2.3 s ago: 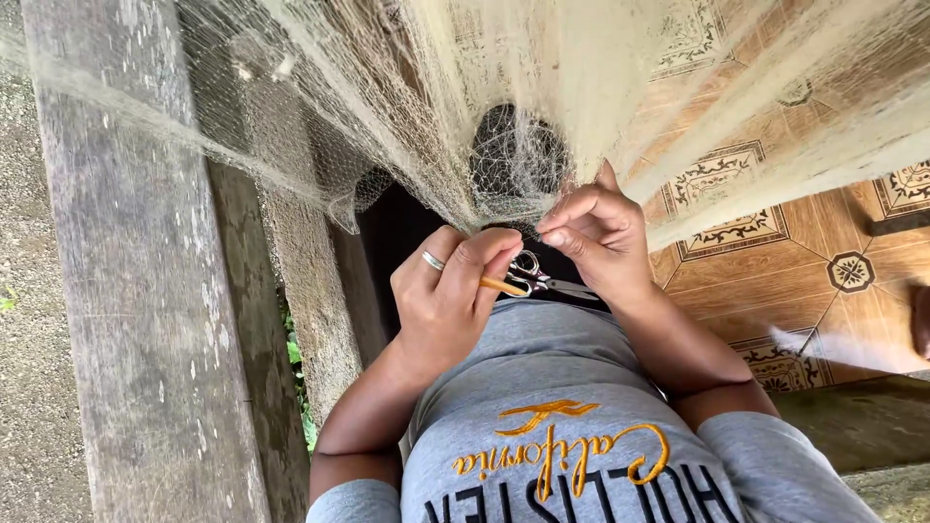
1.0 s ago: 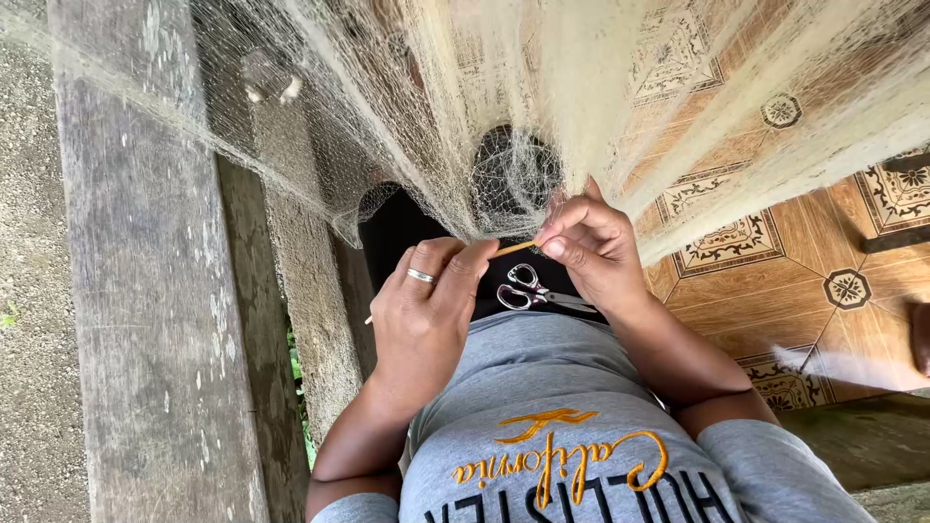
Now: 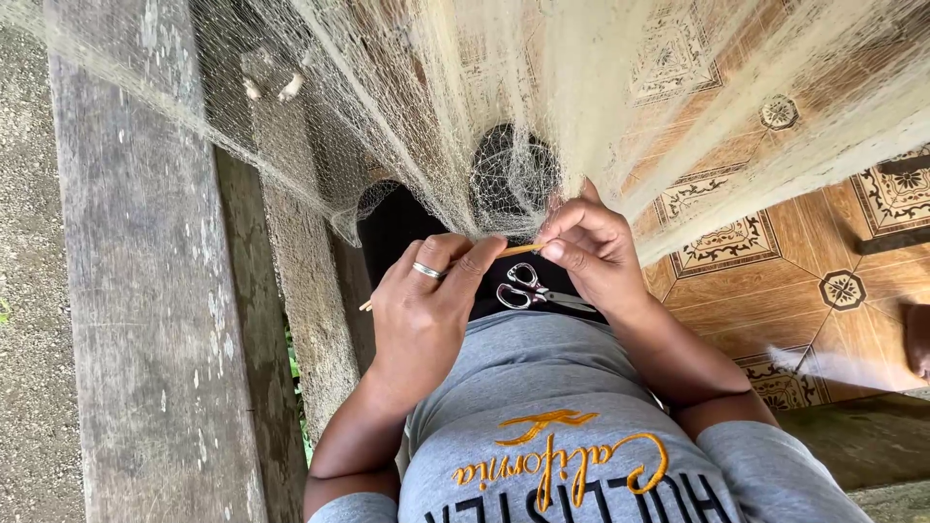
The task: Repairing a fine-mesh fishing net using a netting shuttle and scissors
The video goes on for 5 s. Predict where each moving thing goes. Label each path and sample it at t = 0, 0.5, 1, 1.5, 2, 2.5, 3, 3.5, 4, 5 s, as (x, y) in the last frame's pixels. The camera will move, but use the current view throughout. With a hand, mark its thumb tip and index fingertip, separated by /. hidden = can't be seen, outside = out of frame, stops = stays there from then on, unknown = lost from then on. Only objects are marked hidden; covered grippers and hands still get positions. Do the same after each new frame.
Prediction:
orange netting shuttle: (503, 253) (503, 254) (500, 253) (499, 256) (501, 259) (505, 285) (575, 325) (563, 410) (498, 288) (481, 258)
left hand: (471, 249)/(500, 244) (473, 250)/(504, 247) (466, 247)/(497, 244) (466, 254)/(496, 248) (473, 253)/(500, 252) (525, 271)/(551, 266) (630, 383)/(637, 384) (587, 446)/(599, 428) (535, 294)/(527, 274) (496, 256)/(495, 284)
right hand: (545, 246)/(544, 241) (547, 247)/(546, 240) (542, 249)/(544, 245) (542, 253)/(543, 244) (541, 254)/(543, 248) (528, 261)/(533, 253) (536, 242)/(542, 243) (542, 239)/(552, 235) (537, 248)/(543, 241) (525, 259)/(531, 248)

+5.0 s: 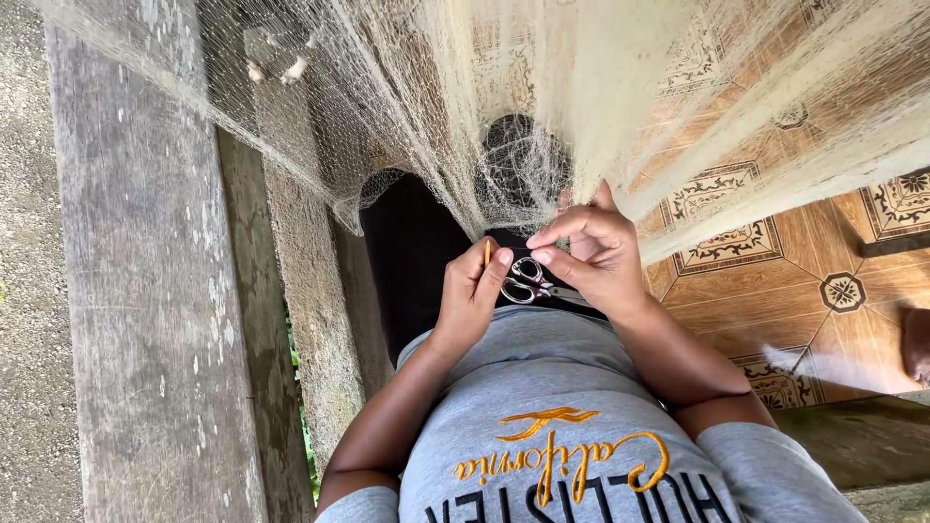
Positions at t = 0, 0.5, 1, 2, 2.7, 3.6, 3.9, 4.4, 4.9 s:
orange netting shuttle: (487, 253) (488, 257) (504, 264) (498, 243) (481, 245) (506, 242) (508, 242) (456, 243) (484, 233)
pale fine-mesh fishing net: (567, 102) (564, 100) (563, 97) (561, 101) (546, 91) (543, 98) stops
left hand: (503, 250)/(500, 279) (506, 252)/(500, 281) (521, 261)/(509, 287) (536, 235)/(536, 232) (537, 248)/(503, 230) (530, 233)/(526, 227) (532, 242)/(526, 235) (499, 248)/(492, 249) (529, 245)/(519, 243)
right hand: (534, 255)/(540, 244) (541, 262)/(532, 242) (522, 253)/(528, 236) (531, 249)/(546, 244) (570, 216)/(546, 216) (541, 230)/(545, 222) (550, 203)/(537, 201) (547, 208)/(534, 202) (560, 212)/(572, 210)

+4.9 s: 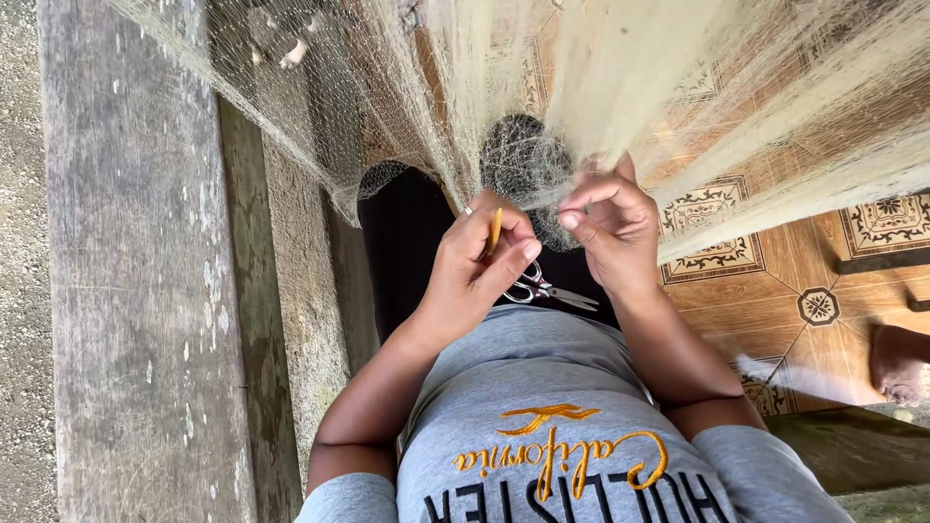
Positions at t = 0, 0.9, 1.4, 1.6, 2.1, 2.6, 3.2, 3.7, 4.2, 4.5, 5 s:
orange netting shuttle: (496, 228) (472, 220) (482, 231) (475, 225) (449, 195) (435, 192) (447, 189) (452, 196) (458, 220) (507, 262) (505, 253)
pale fine-mesh fishing net: (567, 99) (574, 98) (571, 103) (569, 106) (564, 111) (561, 111) (553, 117) (554, 123) (555, 121) (560, 118) (570, 108)
left hand: (540, 242)/(530, 239) (512, 216)/(507, 218) (534, 237)/(527, 219) (522, 223)/(519, 216) (493, 188)/(488, 194) (478, 179)/(472, 187) (490, 179)/(486, 184) (496, 185)/(493, 186) (509, 214)/(481, 189) (521, 229)/(542, 228) (543, 226)/(546, 220)
right hand: (566, 212)/(579, 210) (567, 219)/(574, 210) (548, 231)/(545, 198) (555, 215)/(560, 210) (625, 180)/(636, 166) (608, 177)/(618, 162) (594, 209)/(589, 209) (545, 203)/(543, 184) (550, 212)/(547, 205) (553, 217)/(548, 218) (546, 227)/(543, 225)

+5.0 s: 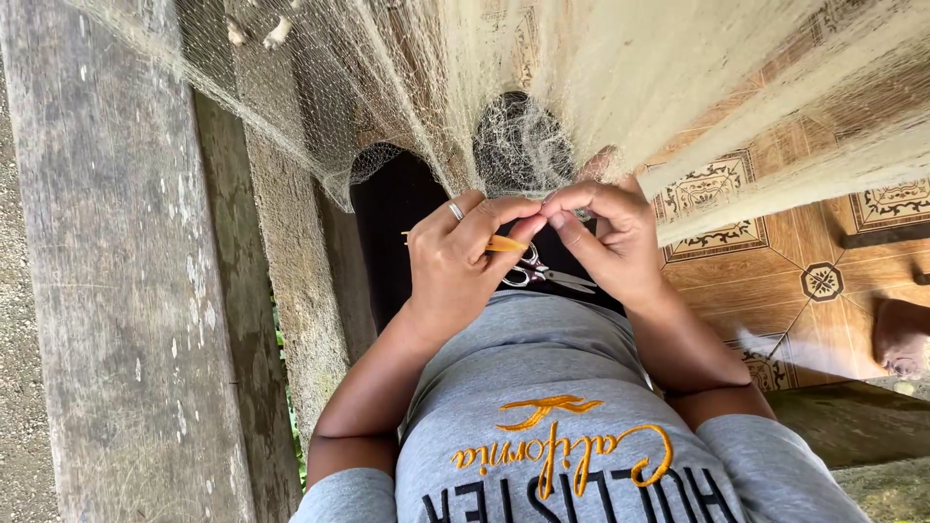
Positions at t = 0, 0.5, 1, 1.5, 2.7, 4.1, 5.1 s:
orange netting shuttle: (498, 243) (505, 236) (494, 241) (524, 285) (502, 256) (535, 273) (457, 215)
left hand: (539, 213)/(542, 207) (526, 231)/(524, 225) (539, 236)/(537, 230) (566, 268)/(566, 265) (536, 233)/(539, 227) (548, 253)/(556, 242) (499, 204)/(498, 163)
right hand: (542, 212)/(540, 210) (552, 218)/(548, 221) (558, 219)/(550, 216) (560, 219)/(549, 199) (558, 218)/(553, 200) (556, 241)/(552, 236) (541, 225)/(534, 212)

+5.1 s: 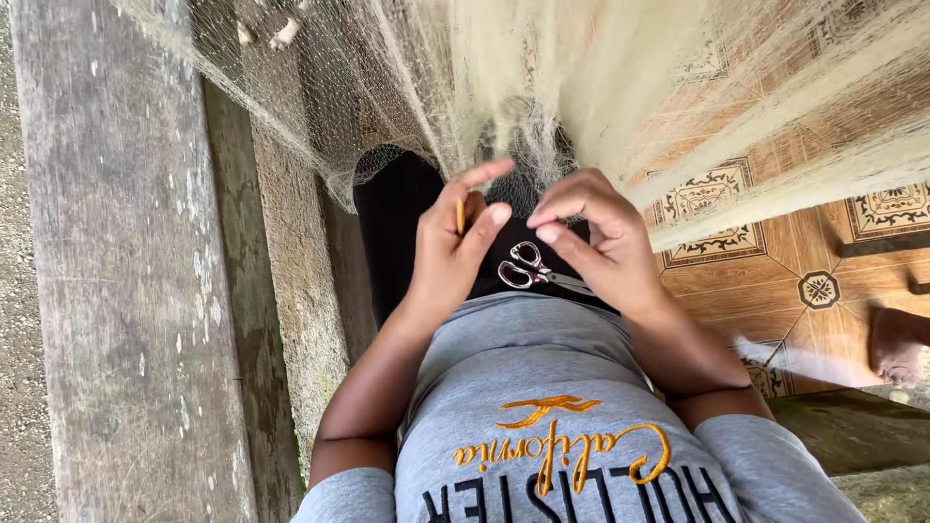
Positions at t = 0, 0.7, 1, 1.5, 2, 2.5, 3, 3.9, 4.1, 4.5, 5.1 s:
orange netting shuttle: (461, 216) (441, 188) (481, 159) (395, 154) (444, 172) (455, 246) (461, 264) (484, 298) (484, 296) (484, 299) (487, 289)
pale fine-mesh fishing net: (567, 87) (571, 87) (580, 89) (572, 96) (564, 94) (577, 99) (576, 99) (542, 99) (541, 96) (545, 95) (549, 93)
left hand: (502, 206)/(501, 166) (486, 176)/(465, 147) (544, 166)/(522, 116) (437, 137)/(427, 147) (484, 150)/(478, 159) (497, 244)/(486, 220) (485, 255)/(456, 275) (511, 285)/(497, 293) (511, 286)/(497, 292) (514, 287)/(498, 297) (515, 280)/(500, 286)
right hand: (544, 227)/(537, 215) (713, 138)/(676, 119) (680, 149)/(673, 150) (699, 164)/(660, 101) (554, 177)/(559, 162) (678, 107)/(680, 100) (649, 126)/(660, 75) (538, 194)/(542, 193) (541, 188)/(534, 171) (521, 174)/(517, 169) (535, 182)/(542, 171)

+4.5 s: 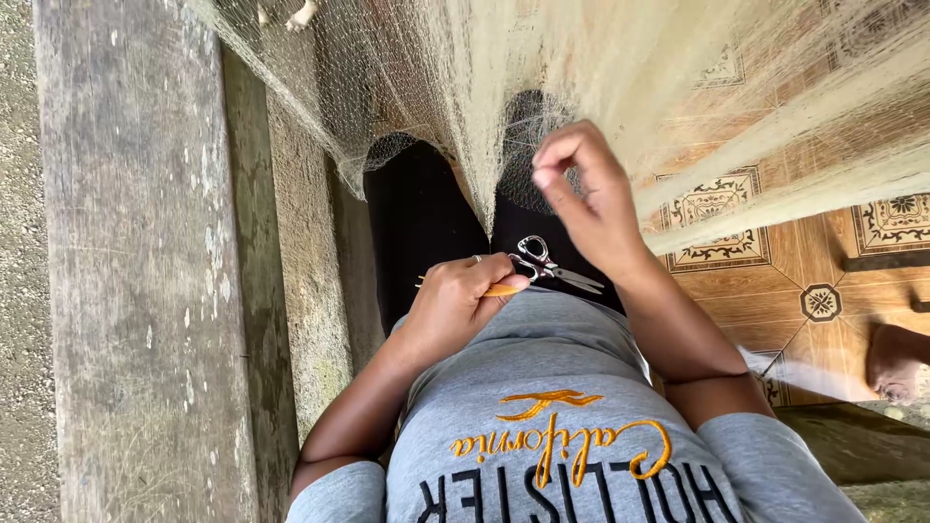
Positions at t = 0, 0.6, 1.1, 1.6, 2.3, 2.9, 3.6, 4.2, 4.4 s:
orange netting shuttle: (494, 291) (497, 281) (459, 235) (501, 203) (379, 186) (423, 197) (408, 190) (409, 200) (481, 294)
pale fine-mesh fishing net: (570, 87) (572, 86) (570, 91) (580, 84) (588, 86) (582, 85) (589, 79) (596, 81) (602, 82)
left hand: (525, 280)/(508, 289) (526, 273)/(511, 279) (485, 226)/(474, 238) (544, 203)/(531, 149) (433, 159)/(427, 162) (477, 176)/(464, 178) (460, 164)/(449, 169) (468, 177)/(433, 146) (531, 261)/(526, 249)
right hand: (540, 166)/(536, 161) (553, 175)/(560, 165) (680, 190)/(668, 199) (644, 202)/(630, 201) (729, 148)/(724, 141) (611, 196)/(643, 162) (675, 158)/(690, 153) (703, 145)/(697, 142) (714, 151)/(707, 151)

